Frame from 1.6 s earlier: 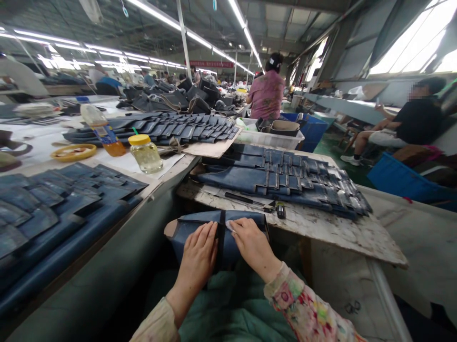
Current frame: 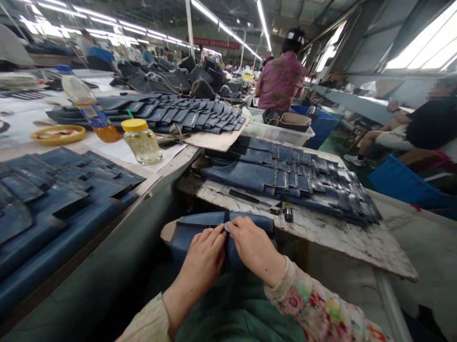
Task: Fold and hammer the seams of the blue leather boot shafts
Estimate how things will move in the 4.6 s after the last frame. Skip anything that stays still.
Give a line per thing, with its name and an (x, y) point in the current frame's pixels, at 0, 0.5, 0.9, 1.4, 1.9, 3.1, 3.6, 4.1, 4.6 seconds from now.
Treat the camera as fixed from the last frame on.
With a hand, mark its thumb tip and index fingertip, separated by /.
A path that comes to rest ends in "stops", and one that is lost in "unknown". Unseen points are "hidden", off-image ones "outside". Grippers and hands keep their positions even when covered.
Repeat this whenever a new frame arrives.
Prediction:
blue leather boot shaft: (227, 249) (224, 256) (218, 256) (218, 250) (224, 254) (233, 251) (235, 254) stops
small mallet with black grip: (264, 204) (264, 204) (264, 204) (264, 204) (264, 204) (264, 208) (258, 267) (187, 232) (213, 240)
small white scraper tool: (227, 227) (226, 228) (209, 231) (177, 228) (223, 233) (278, 220) (270, 277) (260, 334) (279, 325)
left hand: (220, 246)/(228, 236) (212, 246)/(220, 231) (200, 245)/(206, 231) (174, 239)/(177, 226) (184, 239)/(186, 225) (230, 262)/(237, 243) (222, 284)/(238, 259) (170, 318)/(179, 286) unknown
right hand: (235, 233)/(227, 229) (234, 236)/(224, 228) (214, 238)/(207, 233) (184, 235)/(177, 231) (229, 242)/(219, 235) (283, 217)/(280, 215) (293, 265)/(270, 257) (278, 317)/(249, 301) (299, 319)/(274, 303)

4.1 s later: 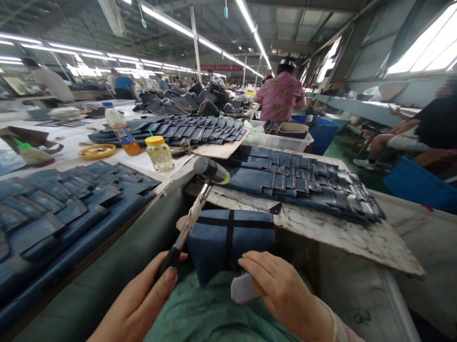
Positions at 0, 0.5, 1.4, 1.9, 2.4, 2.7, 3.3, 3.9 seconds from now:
small mallet with black grip: (191, 219) (213, 226) (249, 239) (253, 234) (240, 236) (196, 235) (168, 238) (260, 202)
small white scraper tool: (244, 288) (264, 292) (273, 296) (275, 293) (275, 294) (268, 291) (265, 290) (274, 291)
right hand: (260, 277)/(237, 265) (282, 287)/(262, 275) (290, 297)/(270, 282) (290, 299)/(272, 283) (287, 298)/(270, 283) (280, 295)/(264, 280) (279, 295)/(260, 280) (284, 292)/(270, 279)

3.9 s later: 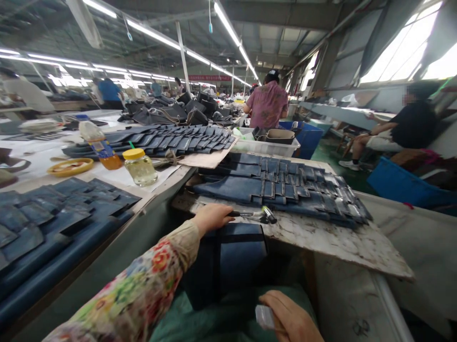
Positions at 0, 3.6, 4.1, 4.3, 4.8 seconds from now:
blue leather boot shaft: hidden (198, 162) (212, 162) (179, 191) (181, 222)
small white scraper tool: (265, 316) hidden hidden (253, 135) (203, 172)
right hand: (276, 317)/(261, 302) (266, 217)/(272, 226) unknown

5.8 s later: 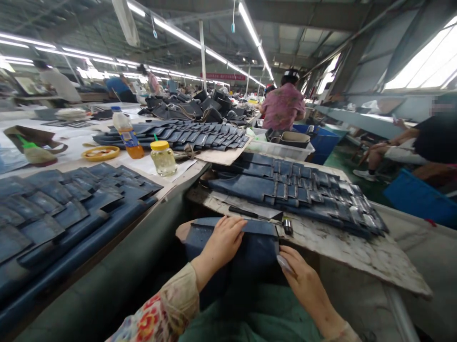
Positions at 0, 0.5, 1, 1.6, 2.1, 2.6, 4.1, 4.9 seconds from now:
blue leather boot shaft: (239, 253) (233, 248) (229, 248) (228, 248) (228, 243) (225, 246) (228, 253) (228, 245)
small white scraper tool: (284, 264) (282, 267) (282, 267) (284, 267) (303, 256) (275, 236) (237, 238) (234, 235)
left hand: (240, 233)/(247, 223) (249, 248)/(259, 235) (246, 250)/(258, 238) (265, 246)/(274, 237) (280, 250)/(280, 241) (265, 248)/(268, 239) (222, 254)/(226, 238) (224, 244)/(230, 236)
right hand: (281, 261)/(275, 255) (282, 267)/(275, 251) (285, 267)/(275, 250) (289, 268)/(276, 248) (312, 258)/(308, 248) (281, 248)/(274, 235) (240, 245)/(236, 235) (238, 239)/(233, 235)

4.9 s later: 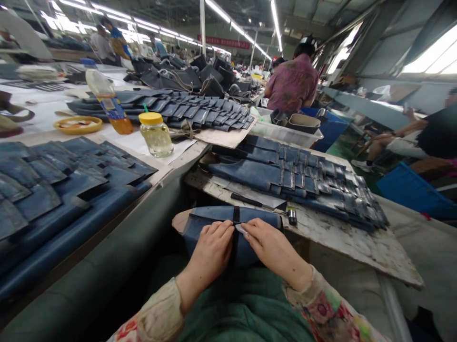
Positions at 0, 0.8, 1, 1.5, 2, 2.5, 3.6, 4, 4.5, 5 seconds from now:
blue leather boot shaft: (234, 239) (237, 239) (238, 240) (232, 244) (226, 248) (224, 249) (234, 242) stops
small mallet with black grip: (266, 207) (266, 207) (266, 207) (266, 207) (266, 207) (266, 207) (266, 207) (273, 204) (217, 217) (212, 231)
small white scraper tool: (241, 229) (248, 226) (255, 230) (238, 222) (214, 222) (186, 217) (256, 235) (256, 234) (261, 242) (264, 243)
left hand: (230, 238)/(236, 229) (234, 238)/(241, 226) (236, 239)/(243, 228) (224, 238)/(230, 226) (204, 236)/(210, 223) (183, 230)/(184, 217) (247, 196)/(249, 194) (266, 195)/(257, 199) (207, 234)/(200, 243) (193, 268)/(195, 263)
right hand: (247, 233)/(239, 228) (254, 234)/(245, 224) (266, 239)/(255, 229) (244, 233)/(234, 224) (219, 229)/(210, 223) (192, 225)/(185, 220) (264, 248)/(253, 233) (264, 247)/(254, 231) (270, 255)/(259, 239) (272, 258)/(261, 241)

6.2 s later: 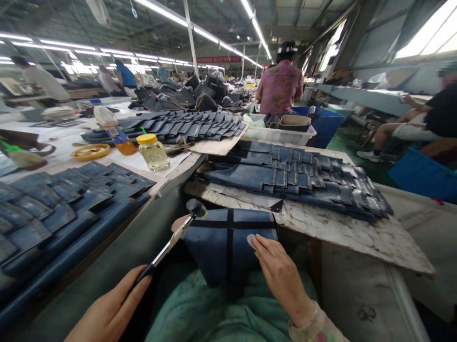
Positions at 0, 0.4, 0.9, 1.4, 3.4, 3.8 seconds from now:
small mallet with black grip: hidden (219, 239) (250, 227) (271, 205) (271, 210) (271, 210)

